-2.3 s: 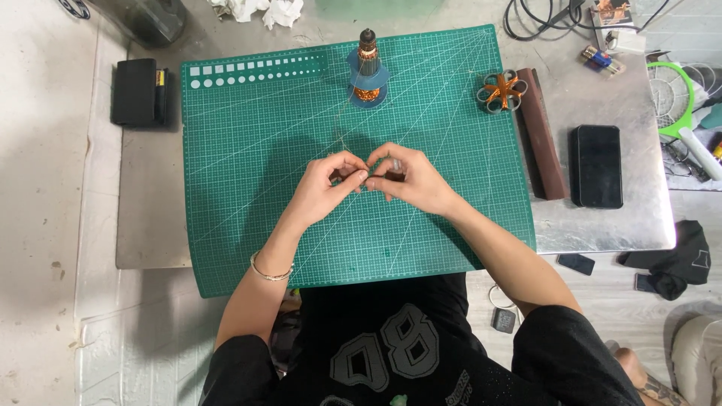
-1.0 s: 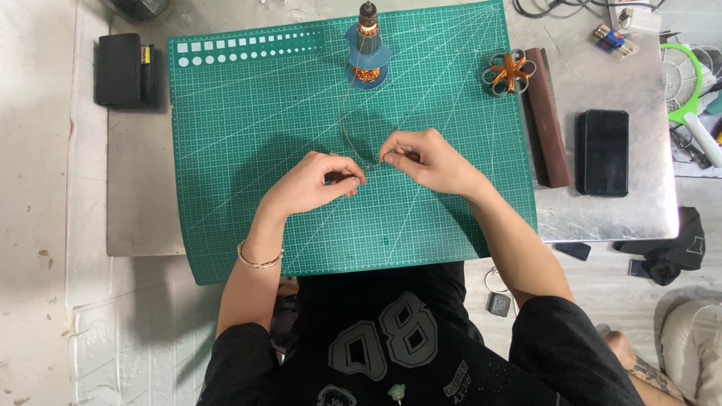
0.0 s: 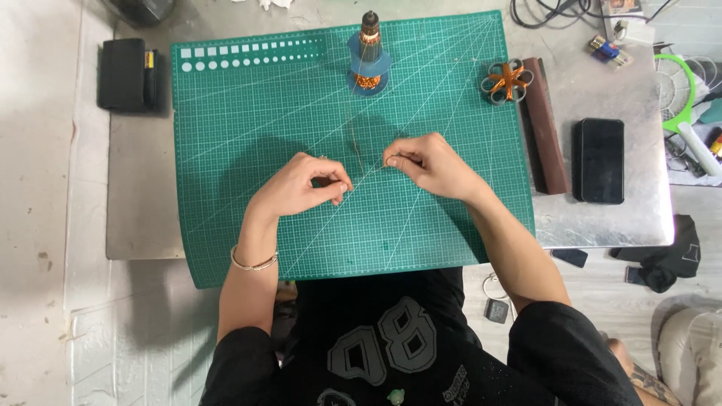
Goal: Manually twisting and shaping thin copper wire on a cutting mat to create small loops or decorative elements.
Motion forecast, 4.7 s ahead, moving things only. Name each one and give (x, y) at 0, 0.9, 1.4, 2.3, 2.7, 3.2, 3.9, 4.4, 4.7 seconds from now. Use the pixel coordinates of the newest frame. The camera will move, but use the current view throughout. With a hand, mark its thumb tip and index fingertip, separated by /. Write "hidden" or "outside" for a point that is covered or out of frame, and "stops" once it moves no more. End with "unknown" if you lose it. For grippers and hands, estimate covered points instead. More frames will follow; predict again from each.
thin copper wire: (362, 169) (360, 164) (365, 158) (366, 168) (367, 166) (367, 162) (363, 149) (367, 151) (368, 156)
left hand: (344, 189)/(350, 195) (355, 175)/(352, 174) (365, 174)/(370, 174) (361, 176)/(367, 167) (360, 174)/(368, 168) (363, 172)/(368, 165) (360, 159)/(364, 160) (364, 167)/(369, 166) (369, 175)/(372, 175)
right hand: (390, 158)/(383, 168) (390, 183)/(390, 191) (390, 184)/(388, 191) (372, 172)/(373, 187) (374, 173)/(376, 189) (377, 168)/(370, 180) (375, 168)/(369, 181) (380, 157)/(370, 152) (370, 163)/(364, 162)

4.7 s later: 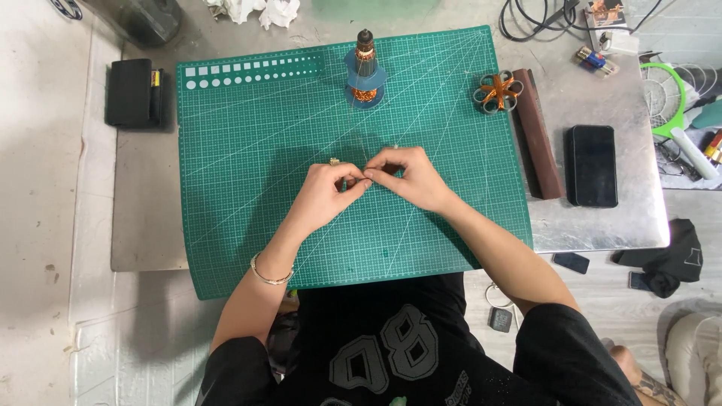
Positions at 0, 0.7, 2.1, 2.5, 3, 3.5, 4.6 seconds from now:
thin copper wire: (364, 167) (372, 148) (373, 166) stops
left hand: (366, 185)/(369, 184) (350, 163)/(356, 167) (363, 172)/(371, 171) (366, 171)/(371, 170) (366, 170)/(369, 171) (360, 169)/(362, 168) (366, 186)/(370, 181)
right hand: (367, 173)/(361, 172) (402, 130)/(396, 140) (382, 172)/(376, 172) (375, 173)/(373, 177) (378, 175)/(377, 178) (380, 169)/(375, 173) (374, 177)/(364, 176)

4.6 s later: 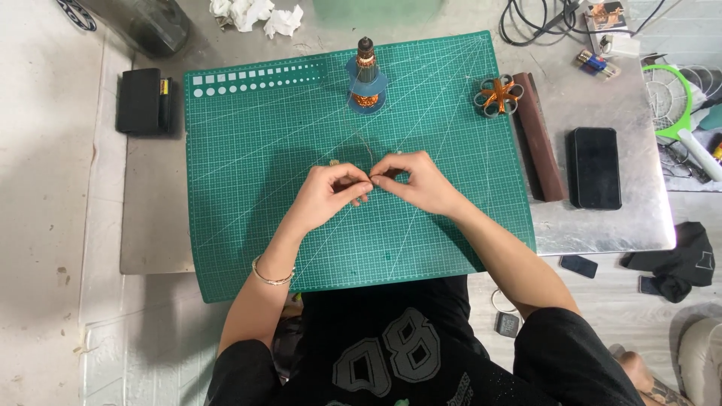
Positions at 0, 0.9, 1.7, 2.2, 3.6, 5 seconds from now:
left hand: (368, 189)/(372, 185) (371, 187)/(372, 182) (371, 184)/(370, 182) (371, 181)/(369, 178) (358, 178)/(363, 177) (374, 202)/(378, 205)
right hand: (375, 181)/(366, 180) (376, 181)/(365, 177) (373, 180)/(365, 175) (369, 193)/(365, 199) (391, 172)/(384, 178) (372, 178)/(367, 178)

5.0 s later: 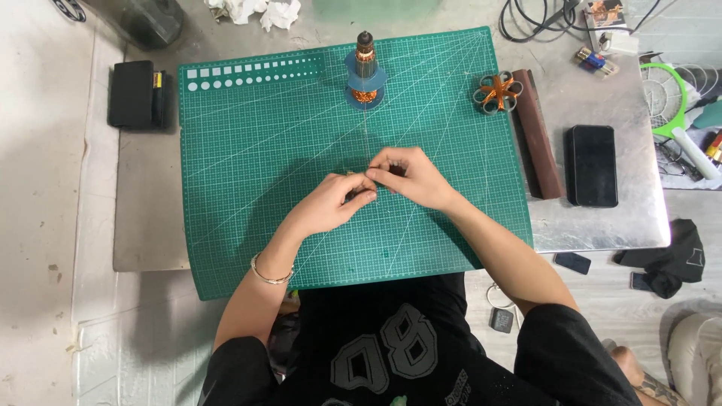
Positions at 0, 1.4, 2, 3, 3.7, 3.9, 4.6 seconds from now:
left hand: (372, 198)/(376, 201) (372, 185)/(375, 190) (359, 162)/(363, 168) stops
right hand: (370, 173)/(366, 174) (393, 134)/(393, 143) (368, 175)/(362, 183) (373, 171)/(365, 165) stops

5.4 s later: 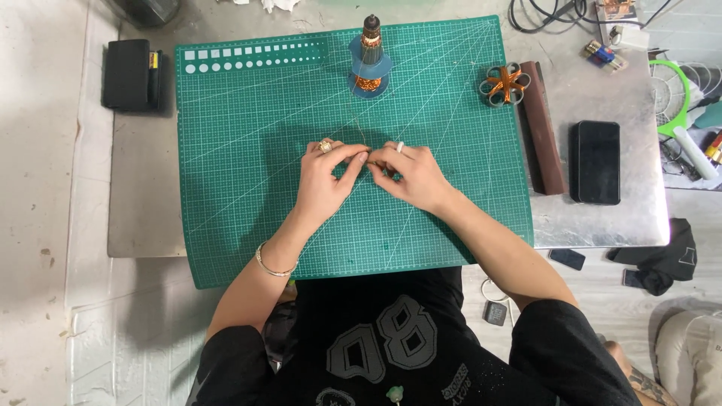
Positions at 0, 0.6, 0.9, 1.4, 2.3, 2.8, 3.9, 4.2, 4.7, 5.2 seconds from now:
left hand: (364, 153)/(368, 150) (363, 156)/(366, 161) (364, 160)/(364, 167) (363, 161)/(363, 169) (368, 166)/(371, 163) (367, 167)/(370, 165) (365, 166)/(370, 169) (361, 166)/(366, 167) (365, 169)/(369, 168) (364, 166)/(367, 161)

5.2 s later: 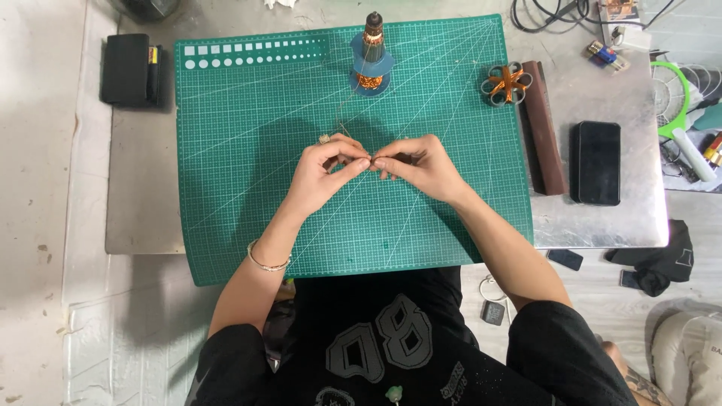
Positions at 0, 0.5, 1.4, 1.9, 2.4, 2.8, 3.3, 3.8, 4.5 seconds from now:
left hand: (365, 164)/(368, 160) (364, 158)/(369, 156) (363, 160)/(368, 151) (360, 184)/(374, 169) (348, 182)/(363, 189) (349, 178)/(369, 179) (370, 177)/(382, 174) (372, 183)/(378, 183) (364, 175)/(372, 181)
right hand: (377, 165)/(371, 162) (375, 163)/(367, 160) (371, 173)/(365, 166) (388, 183)/(379, 185) stops

